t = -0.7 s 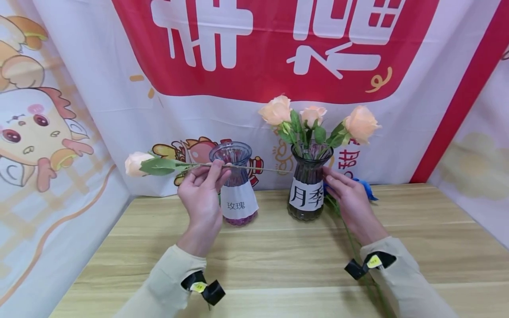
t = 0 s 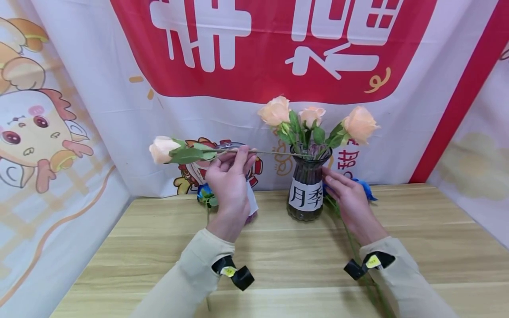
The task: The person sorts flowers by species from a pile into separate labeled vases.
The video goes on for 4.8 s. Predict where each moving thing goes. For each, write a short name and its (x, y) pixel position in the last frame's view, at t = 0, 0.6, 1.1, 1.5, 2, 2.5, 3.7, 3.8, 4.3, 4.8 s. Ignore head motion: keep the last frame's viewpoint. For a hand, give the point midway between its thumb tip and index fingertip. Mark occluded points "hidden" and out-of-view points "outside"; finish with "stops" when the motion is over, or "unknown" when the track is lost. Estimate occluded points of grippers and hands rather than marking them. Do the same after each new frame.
peach rose with stem: (191, 153) (214, 140) (254, 111) (289, 104) (331, 129) stops
blue rose with stem: (367, 191) (367, 191) (367, 191) (367, 191) (367, 191) (367, 191) (367, 191) (367, 191) (367, 191) (337, 209)
left hand: (239, 147) (258, 140) (280, 135) (295, 135) (308, 146) (257, 142) (220, 149) stops

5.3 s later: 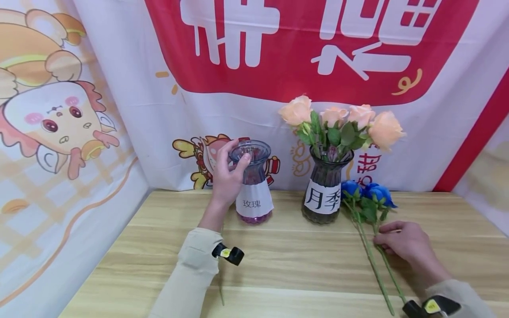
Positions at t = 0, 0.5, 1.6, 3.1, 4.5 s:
blue rose with stem: (374, 217) (400, 206) (430, 192) (386, 161) (307, 123)
right hand: (372, 234) (384, 216) (384, 177) (333, 148) (269, 141)

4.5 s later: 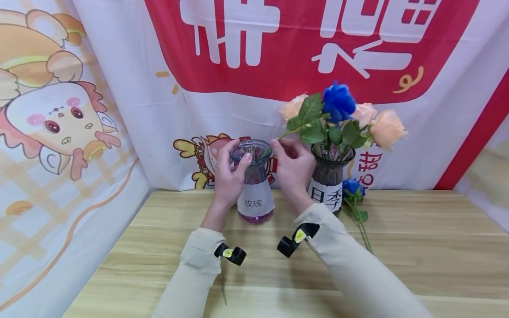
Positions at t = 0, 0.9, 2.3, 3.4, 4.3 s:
blue rose with stem: (309, 122) (279, 137) stops
blue rose with stem: (357, 214) (357, 214) (357, 214) (363, 213) (401, 177)
right hand: (271, 141) (284, 163) (357, 200) (357, 216) (366, 179)

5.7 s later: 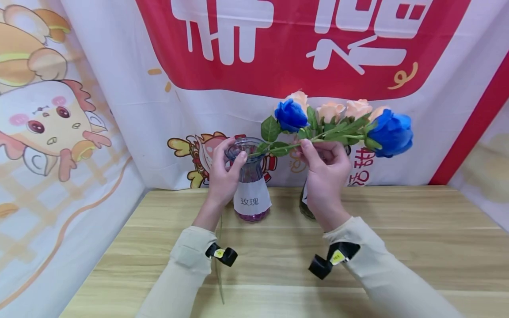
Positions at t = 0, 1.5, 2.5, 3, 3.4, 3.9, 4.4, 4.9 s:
blue rose with stem: (350, 133) (283, 136) (273, 147) stops
blue-teal rose with thin stem: (220, 284) (220, 284) (220, 284) (221, 207) (213, 200) (181, 174) (142, 177) (130, 155)
left hand: (237, 146) (236, 145) (212, 211) (219, 223) (216, 213) (195, 181) (170, 164) (170, 148)
right hand: (305, 139) (262, 154) (260, 182) stops

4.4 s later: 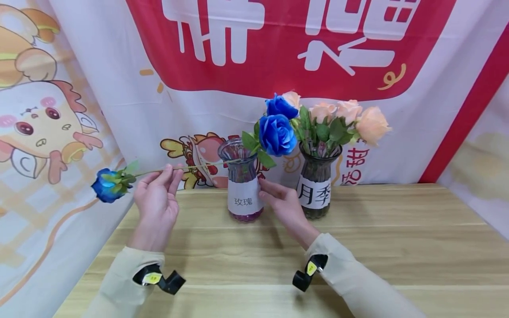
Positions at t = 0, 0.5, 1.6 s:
blue-teal rose with thin stem: (134, 178) (121, 156) hidden
left hand: (163, 165) (163, 149) unknown

